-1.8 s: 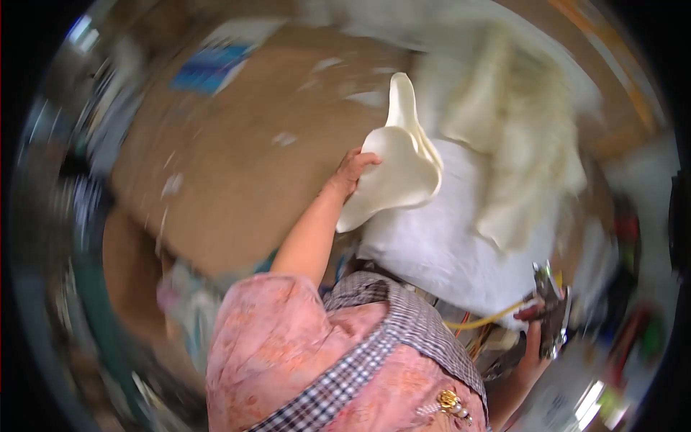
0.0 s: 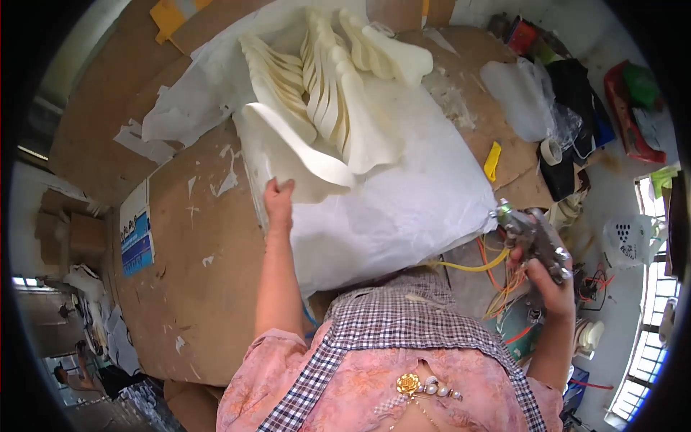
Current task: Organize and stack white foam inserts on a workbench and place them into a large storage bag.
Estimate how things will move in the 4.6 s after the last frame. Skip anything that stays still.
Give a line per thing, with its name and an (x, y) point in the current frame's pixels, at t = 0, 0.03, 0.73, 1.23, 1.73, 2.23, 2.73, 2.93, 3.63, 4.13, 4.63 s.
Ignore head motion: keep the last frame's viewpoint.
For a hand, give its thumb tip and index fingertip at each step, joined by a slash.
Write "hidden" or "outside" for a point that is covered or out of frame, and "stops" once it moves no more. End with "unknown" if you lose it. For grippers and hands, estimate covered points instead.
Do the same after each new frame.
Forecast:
metal spray gun: (537, 238) (547, 231) (553, 100) (545, 111) (527, 88) (532, 87) (514, 62) (504, 82) (494, 99) (436, 118) (481, 143)
stack of white foam inserts: (391, 56) (391, 56) (391, 56) (409, 62) (321, 55) (386, 50) outside (317, 6) (407, 20) (123, 430) hidden
white foam saddle insert: (302, 157) (311, 151) (359, 149) (415, 70) (322, 71) (385, 56) outside (325, 11) hidden hidden hidden
left hand: (289, 183)/(284, 176) (302, 174)/(298, 167) (357, 175)/(335, 155) (408, 74)/(401, 80) (323, 68)/(321, 66) (379, 57)/(375, 59) outside (331, 14)/(321, 13) (405, 51)/(395, 36) (140, 427)/outside (260, 237)/(257, 238)
right hand: (533, 260)/(535, 213) (543, 254)/(545, 208) (551, 110)/(541, 95) (544, 118)/(534, 105) (526, 92)/(515, 82) (530, 93)/(521, 82) (511, 65)/(501, 55) (500, 86)/(492, 78) (496, 108)/(487, 100) (448, 135)/(430, 124) (485, 163)/(468, 141)

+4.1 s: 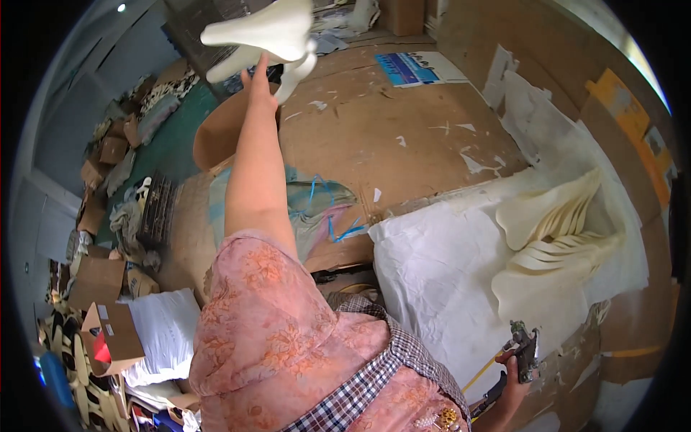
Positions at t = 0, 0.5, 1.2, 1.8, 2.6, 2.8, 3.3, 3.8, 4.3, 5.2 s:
metal spray gun: (526, 349) (504, 386) (441, 414) (471, 416) (508, 400) (477, 381) (473, 390) (502, 382) (497, 377) (487, 369)
white foam saddle insert: hidden hidden (526, 285) (441, 222) (451, 241) stops
white foam saddle insert: hidden hidden hidden (536, 214) (481, 228) (459, 217) (461, 230) stops
white foam saddle insert: hidden hidden hidden hidden hidden (552, 242) (564, 245) (529, 236) hidden hidden
white foam saddle insert: hidden hidden hidden (543, 266) (543, 266) (543, 266) (543, 266) (543, 266) (535, 282) (507, 285)
left hand: (272, 56)/(252, 67) (432, 196)/(430, 192) (503, 280)/(508, 270) (425, 207)/(426, 204) (454, 203)/(455, 198) (427, 201)/(426, 195) (526, 256)/(531, 252) (514, 227)/(513, 229) (514, 259)/(527, 244) (522, 269)/(521, 260)
right hand: (512, 358)/(521, 344) (487, 390)/(505, 376) (420, 400)/(455, 417) (458, 400)/(488, 408) (494, 391)/(520, 397) (466, 372)/(489, 373) (459, 379)/(485, 385) (492, 368)/(514, 377) (485, 365)/(509, 376) (476, 356)/(497, 365)

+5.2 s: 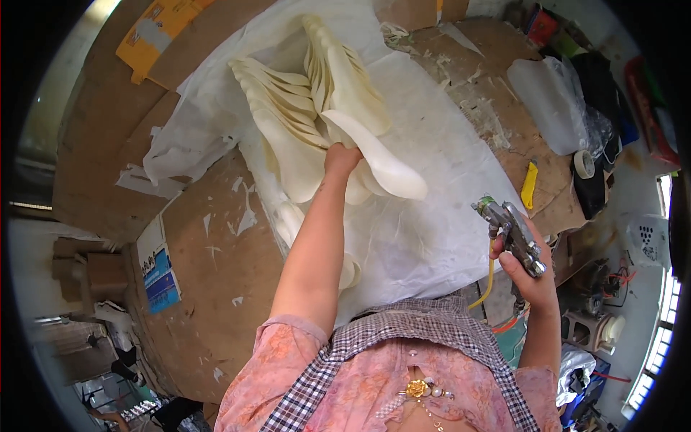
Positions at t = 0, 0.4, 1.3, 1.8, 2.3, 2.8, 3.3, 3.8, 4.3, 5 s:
metal spray gun: (516, 235) (539, 195) (527, 187) (528, 178) (515, 172) (506, 165) (332, 259) (329, 243) outside (475, 280)
white foam saddle insert: (345, 270) (345, 270) (345, 270) (345, 270) hidden hidden hidden (331, 251) outside hidden
white foam saddle insert: (380, 162) (424, 74) (424, 74) (424, 74) (424, 74) hidden hidden hidden hidden hidden
bunch of white foam inserts: hidden (285, 165) (290, 132) (373, 113) (407, 75) (391, 76) (294, 282) (299, 261) outside hidden
left hand: (363, 151)/(350, 150) (270, 165)/(270, 157) (267, 127)/(278, 117) (357, 126)/(353, 108) (398, 71)/(394, 69) (370, 89)/(361, 81) (295, 284)/(288, 268) (335, 271)/(320, 254) outside (267, 226)/(260, 223)
right hand: (502, 257)/(509, 214) (523, 220)/(529, 169) (518, 211)/(516, 168) (521, 193)/(521, 165) (511, 187)/(509, 161) (508, 185)/(497, 155) (344, 275)/(308, 247) (339, 262)/(313, 234) outside (462, 306)/(463, 253)

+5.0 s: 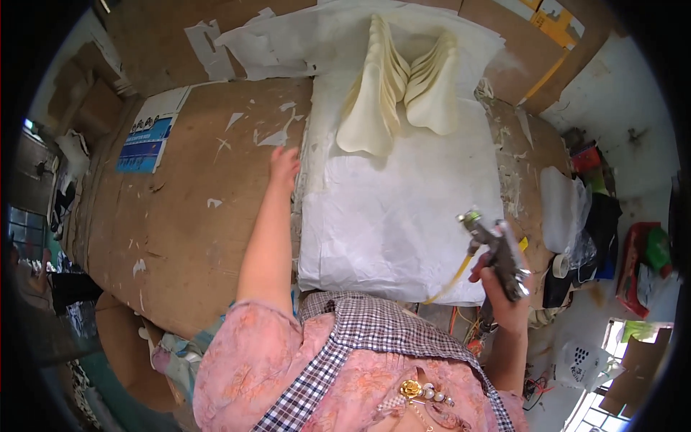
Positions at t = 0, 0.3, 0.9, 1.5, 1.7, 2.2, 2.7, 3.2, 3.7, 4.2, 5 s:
metal spray gun: (500, 254) (498, 256) (526, 246) (490, 235) (474, 221) (465, 217) (499, 178) (486, 204) (537, 213) (516, 224) (506, 191)
pair of white foam inserts: (365, 119) (370, 115) (414, 105) (356, 88) (242, 168) (260, 146) stops
white foam saddle insert: hidden hidden hidden hidden (368, 90) (363, 94) (250, 161) (287, 218) stops
nested white foam inserts: hidden hidden hidden hidden hidden hidden (361, 75) (369, 87) (403, 73) (443, 101) (332, 180)
left hand: (297, 151)/(287, 147) (351, 133)/(342, 121) (384, 112)/(380, 102) (317, 128)/(314, 123) (228, 193)/(225, 192) (350, 127)/(340, 120) (222, 207)/(218, 210) (342, 113)/(336, 103) (352, 89)/(352, 80) (409, 108)/(406, 101) (345, 92)/(338, 81)
right hand: (483, 271)/(497, 232) (486, 274)/(500, 233) (513, 255)/(525, 230) (478, 255)/(490, 217) (459, 236)/(470, 203) (452, 236)/(463, 202) (482, 194)/(498, 165) (471, 220)/(480, 191) (522, 221)/(536, 200) (505, 239)/(515, 213) (489, 198)/(503, 179)

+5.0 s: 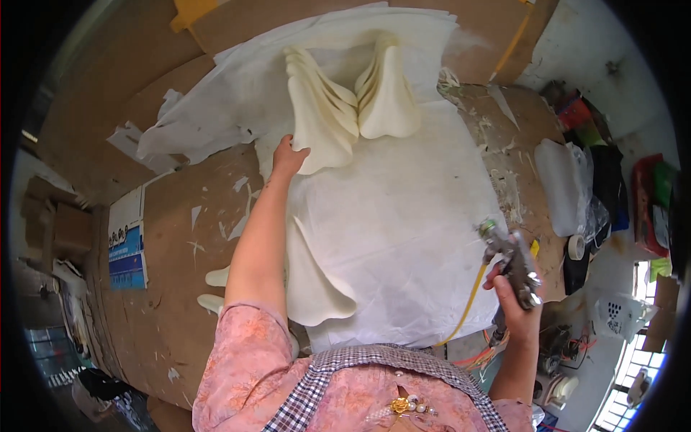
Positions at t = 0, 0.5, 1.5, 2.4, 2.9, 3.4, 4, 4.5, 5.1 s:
metal spray gun: (515, 262) (519, 258) (482, 265) (502, 266) (496, 256) (492, 247) (499, 224) (492, 230) (539, 253)
nested white foam inserts: (318, 130) (402, 113) (426, 248) stops
white foam saddle insert: hidden hidden (329, 112) (330, 149) (326, 157) (342, 155) (371, 234) stops
white foam saddle insert: hidden hidden hidden hidden (255, 146) (355, 161) (410, 273) stops
white foam saddle insert: hidden hidden hidden (332, 87) (332, 87) (332, 87) (332, 87) (332, 91) (367, 104)
left hand: (306, 148)/(293, 135) (377, 118)/(372, 111) (304, 140)/(295, 131) (303, 155)/(306, 152) (246, 158)/(249, 154) (332, 161)/(333, 160) (319, 162)/(315, 154) (315, 100)/(312, 97) (340, 104)/(340, 99)
right hand: (496, 280)/(511, 242) (503, 276)/(513, 243) (468, 293)/(481, 246) (488, 293)/(500, 242) (480, 283)/(498, 229) (486, 277)/(503, 218) (478, 260)/(503, 199) (477, 265)/(491, 217) (522, 282)/(536, 240)

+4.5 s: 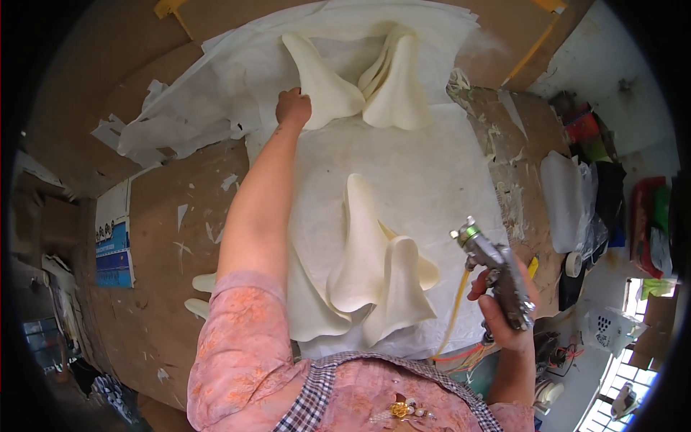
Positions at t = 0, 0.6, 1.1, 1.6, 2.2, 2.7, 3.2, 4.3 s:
metal spray gun: (501, 274) (537, 297) (502, 280) (507, 280) (522, 263) (535, 255) (517, 269) (457, 270)
white foam saddle insert: (324, 89) (364, 108) (392, 106) (328, 182) stops
white foam saddle insert: hidden hidden (411, 82) (411, 82) (344, 108) (313, 104) hidden hidden
white foam saddle insert: hidden hidden hidden hidden (378, 91) (378, 91) (384, 84) (439, 107)
left hand: (305, 97)/(301, 93) (332, 103)/(332, 97) (338, 101)/(328, 100) (321, 101)/(313, 98) (290, 113)/(285, 106) (267, 108)/(268, 98) (358, 76)/(338, 66) (417, 127)/(414, 97)
right hand: (480, 306)/(499, 254) (524, 322)/(541, 274) (497, 297)/(513, 260) (498, 296)/(513, 260) (512, 281)/(526, 239) (522, 277)/(537, 229) (508, 281)/(515, 249) (474, 242)/(489, 225)

